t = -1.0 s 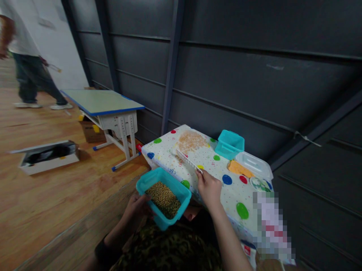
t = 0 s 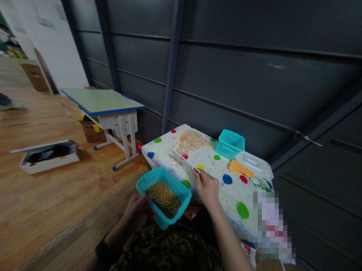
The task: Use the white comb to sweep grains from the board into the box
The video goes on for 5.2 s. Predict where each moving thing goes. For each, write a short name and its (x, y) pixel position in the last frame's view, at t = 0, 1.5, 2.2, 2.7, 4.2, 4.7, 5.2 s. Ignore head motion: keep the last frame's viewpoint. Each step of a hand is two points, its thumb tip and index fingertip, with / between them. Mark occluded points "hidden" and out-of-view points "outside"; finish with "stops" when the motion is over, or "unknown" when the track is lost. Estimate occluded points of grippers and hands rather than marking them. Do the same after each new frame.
right hand: (196, 170)/(192, 171) (196, 170)/(191, 171) (197, 172)/(192, 173) (196, 171)/(191, 174) (195, 170)/(191, 176) (193, 171)/(190, 178) (193, 173)/(188, 179)

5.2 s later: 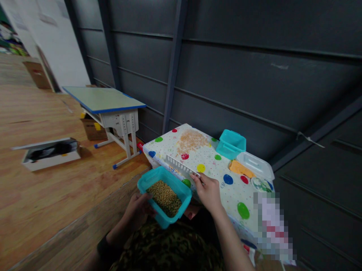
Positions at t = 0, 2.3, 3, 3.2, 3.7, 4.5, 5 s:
white slotted comb: (180, 167) (188, 144) (182, 144) (182, 146) (180, 146) (181, 147) (176, 147)
right hand: (194, 173)/(189, 178) (195, 150)/(195, 156) (191, 150)/(189, 153) (190, 152)/(187, 149) (190, 152)/(187, 150) (190, 153)/(186, 151) (187, 154)/(182, 153)

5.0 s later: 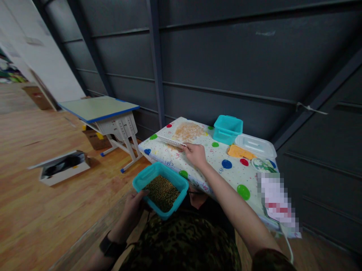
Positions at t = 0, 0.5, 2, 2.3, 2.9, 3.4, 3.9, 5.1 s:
white slotted comb: (171, 142) (170, 143) (168, 148) (177, 137) (183, 144) (183, 142) (196, 147) (178, 148)
right hand: (183, 146)/(179, 146) (180, 148)/(177, 147) (179, 152)/(175, 151) (183, 141)/(185, 150) (190, 144)/(193, 144) (193, 142)/(192, 141) (205, 148)/(204, 145) (192, 152)/(185, 149)

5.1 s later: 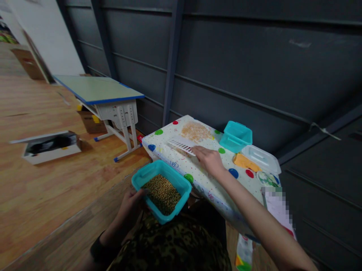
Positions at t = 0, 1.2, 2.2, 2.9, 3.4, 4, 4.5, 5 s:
white slotted comb: (183, 148) (188, 144) (188, 148) (186, 150) (204, 153) (187, 150) (207, 146) (195, 144)
right hand: (197, 155)/(190, 151) (196, 147)/(198, 153) (198, 150)/(196, 152) (193, 151)/(196, 154) (211, 154)/(215, 154) (194, 152)/(197, 151) (215, 149)/(218, 147) (205, 149)/(207, 154)

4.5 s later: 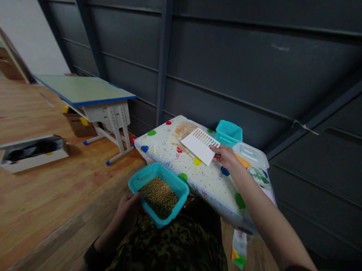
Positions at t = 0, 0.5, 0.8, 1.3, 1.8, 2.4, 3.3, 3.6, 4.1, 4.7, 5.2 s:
white slotted comb: (200, 145) (188, 144) (189, 144) (189, 150) (188, 151) (195, 150) (186, 153) (185, 153) (183, 153) stops
right hand: (208, 147)/(210, 146) (198, 148)/(200, 153) (199, 149)/(199, 153) (199, 154)/(198, 156) (199, 155)/(197, 155) (204, 154)/(203, 156) (198, 156)/(197, 160) (195, 156)/(194, 161) (193, 157)/(198, 167) stops

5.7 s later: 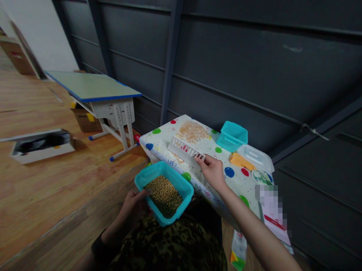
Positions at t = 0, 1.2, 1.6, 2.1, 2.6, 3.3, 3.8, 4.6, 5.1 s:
teal plastic box with grains: (164, 193) (164, 193) (163, 192) (159, 185) (160, 184) (161, 188) (164, 190) stops
white slotted comb: (186, 152) (186, 152) (184, 152) (182, 153) (180, 156) (203, 148) (194, 149) (191, 150) (191, 150)
left hand: (156, 190)/(147, 202) (156, 191)/(147, 204) (154, 189)/(147, 203) (150, 183)/(146, 193) (153, 182)/(146, 194) (152, 189)/(146, 200) (157, 187)/(148, 201) (158, 189)/(150, 200) (158, 190)/(150, 201)
right hand: (195, 156)/(202, 167) (194, 154)/(199, 164) (193, 154)/(199, 164) (190, 153)/(194, 163) (188, 159)/(195, 170) (210, 151)/(212, 159) (203, 150)/(205, 156) (199, 150)/(201, 155) (199, 151)/(200, 154)

